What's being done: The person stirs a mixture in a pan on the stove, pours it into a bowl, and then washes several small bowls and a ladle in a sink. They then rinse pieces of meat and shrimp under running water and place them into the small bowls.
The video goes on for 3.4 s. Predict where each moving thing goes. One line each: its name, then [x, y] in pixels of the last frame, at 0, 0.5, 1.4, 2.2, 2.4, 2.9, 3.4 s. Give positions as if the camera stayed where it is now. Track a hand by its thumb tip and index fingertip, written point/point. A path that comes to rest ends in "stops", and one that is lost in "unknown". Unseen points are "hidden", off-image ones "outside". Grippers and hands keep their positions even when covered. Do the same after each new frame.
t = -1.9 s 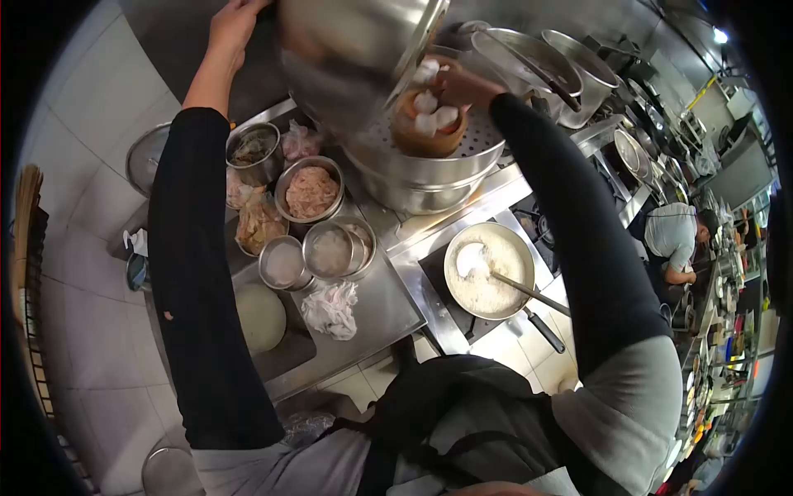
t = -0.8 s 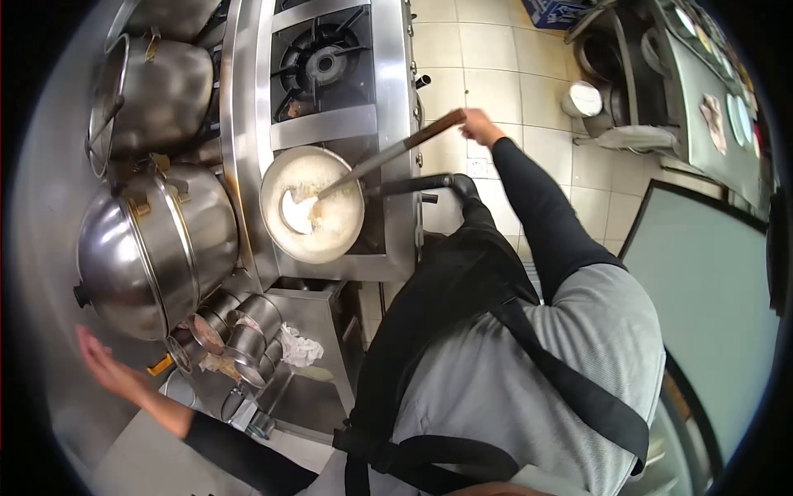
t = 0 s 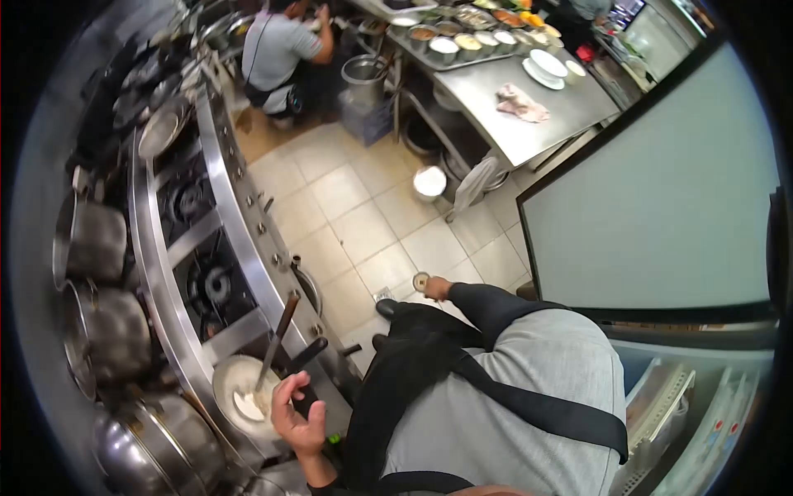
pink cleaning cloth: [522, 104] [522, 104] [522, 104] [499, 89] [503, 77] [511, 78] [514, 74]
left hand: [321, 401]/[293, 378] [431, 195]/[425, 171] [428, 65]/[437, 63] [500, 91]/[505, 83] [503, 80]/[497, 70] [514, 78]/[507, 70] [589, 110]/[586, 101]
right hand: [426, 296]/[432, 298] [514, 170]/[514, 172] [497, 136]/[513, 147] [509, 354]/[510, 362] [485, 339]/[488, 342] [573, 257]/[570, 259] [606, 102]/[605, 98]

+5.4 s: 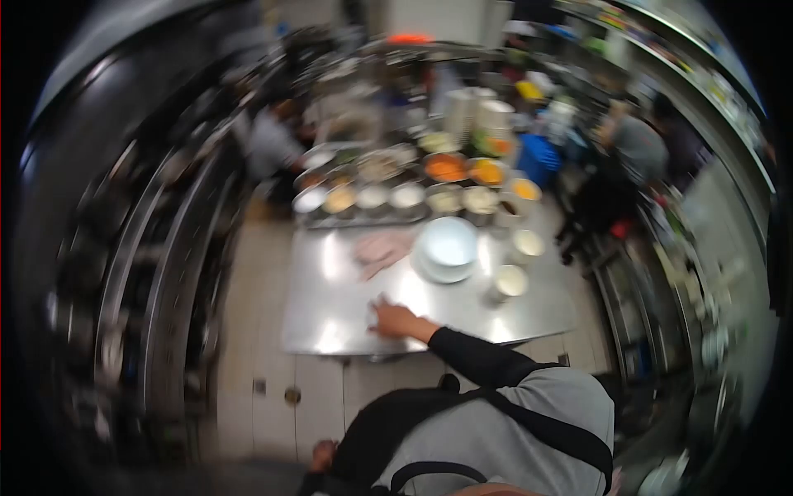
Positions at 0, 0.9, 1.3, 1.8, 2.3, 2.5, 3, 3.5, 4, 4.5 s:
left hand: [343, 441]/[336, 440] [244, 449]/[244, 453] [217, 434]/[218, 440] [162, 421]/[167, 427] [102, 415]/[103, 418] [96, 442]/[98, 443] unknown
right hand: [372, 332]/[375, 307] [143, 318]/[142, 315] [105, 329]/[104, 323] [98, 364]/[97, 362] [86, 353]/[87, 353] [84, 368]/[86, 368] [119, 405]/[121, 405] [148, 419]/[153, 417] [172, 418]/[177, 416] [101, 338]/[102, 333]

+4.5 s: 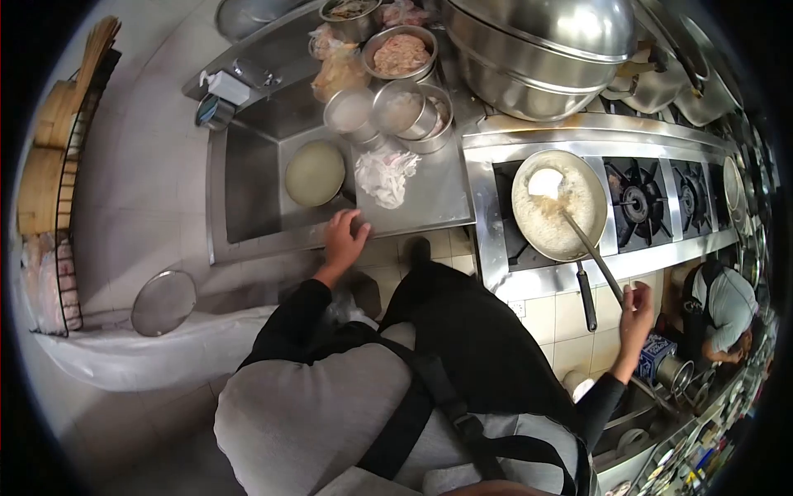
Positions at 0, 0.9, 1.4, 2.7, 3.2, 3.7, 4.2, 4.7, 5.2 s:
long steel ladle with wooden handle: [590, 248] [576, 249] [582, 249] [584, 247] [584, 246] [571, 256] [571, 254] [574, 258] [571, 266]
left hand: [365, 225]/[356, 211] [323, 98]/[325, 93] [327, 80]/[322, 84] [300, 103]/[299, 102] [275, 104]/[275, 111] [281, 91]/[283, 93] [315, 96]/[316, 97] [296, 79]/[296, 80] [285, 86]/[287, 89]
right hand: [627, 292]/[632, 286] [583, 324]/[588, 319] [585, 326]/[591, 320] [593, 328]/[600, 317] [566, 321]/[579, 310] [543, 315]/[557, 309] [541, 315]/[559, 306] [543, 321]/[559, 312] [539, 328]/[556, 320]

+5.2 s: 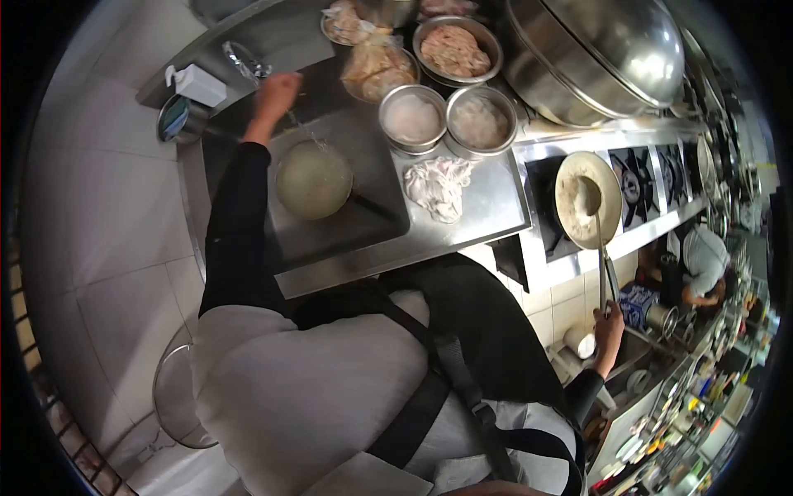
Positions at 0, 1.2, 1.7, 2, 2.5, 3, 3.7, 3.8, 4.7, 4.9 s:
left hand: [297, 78]/[296, 82] [408, 123]/[422, 114] [476, 130]/[495, 127] [473, 128]/[485, 125] [473, 125]/[487, 124] [479, 123]/[483, 117] [485, 131]/[492, 127] [487, 130]/[490, 126] [303, 65]/[306, 64] [404, 49]/[422, 47]

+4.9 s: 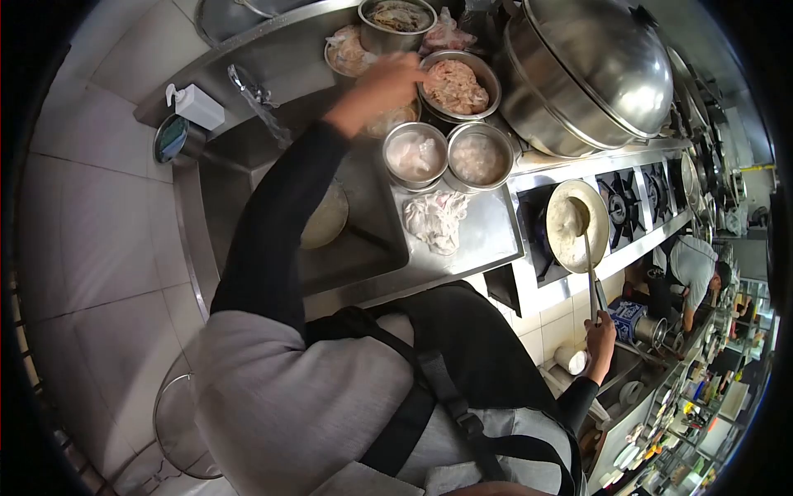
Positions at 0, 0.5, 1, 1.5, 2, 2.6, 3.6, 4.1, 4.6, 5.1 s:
long steel ladle with wooden handle: [590, 264] [589, 263] [586, 265] [583, 266] [609, 278] [616, 274] [648, 291] [656, 289] [648, 290] [652, 280]
left hand: [409, 85]/[427, 83] [447, 92]/[452, 86] [284, 115]/[283, 120] [265, 127]/[277, 99] [285, 174]/[287, 157] [413, 278]/[397, 264] [513, 336]/[506, 337] [526, 384]/[522, 377] [518, 385]/[511, 381] [520, 381]/[509, 380]
right hand: [589, 324]/[599, 313] [589, 324]/[599, 314] [591, 326]/[599, 317] [578, 324]/[590, 316] [600, 316]/[605, 313] [611, 329]/[617, 321] [661, 307]/[653, 307] [665, 293]/[660, 295] [654, 287]/[650, 295] [657, 280]/[656, 286]

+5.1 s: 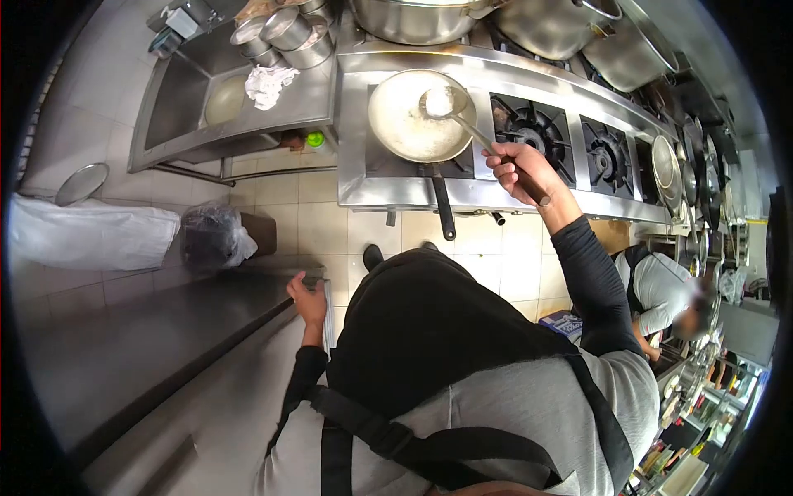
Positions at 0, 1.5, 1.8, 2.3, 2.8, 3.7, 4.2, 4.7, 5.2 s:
long steel ladle with wooden handle: [481, 139] [514, 155] [493, 136] [480, 173] [483, 161] [396, 101] [482, 158] [496, 164] [477, 145]
left hand: [319, 284]/[304, 274] [348, 293]/[329, 282] [355, 316]/[335, 310] [335, 322]/[317, 315] [330, 319]/[312, 313] [333, 339]/[317, 341] [340, 306]/[331, 303] [345, 344]/[335, 341] [348, 339]/[341, 337]
right hand: [496, 146]/[494, 154] [535, 168]/[525, 174] [508, 145]/[505, 151] [512, 184]/[499, 191] [526, 174]/[511, 180] [433, 120]/[414, 127] [494, 194]/[496, 187] [514, 201]/[506, 196] [491, 181]/[495, 176]

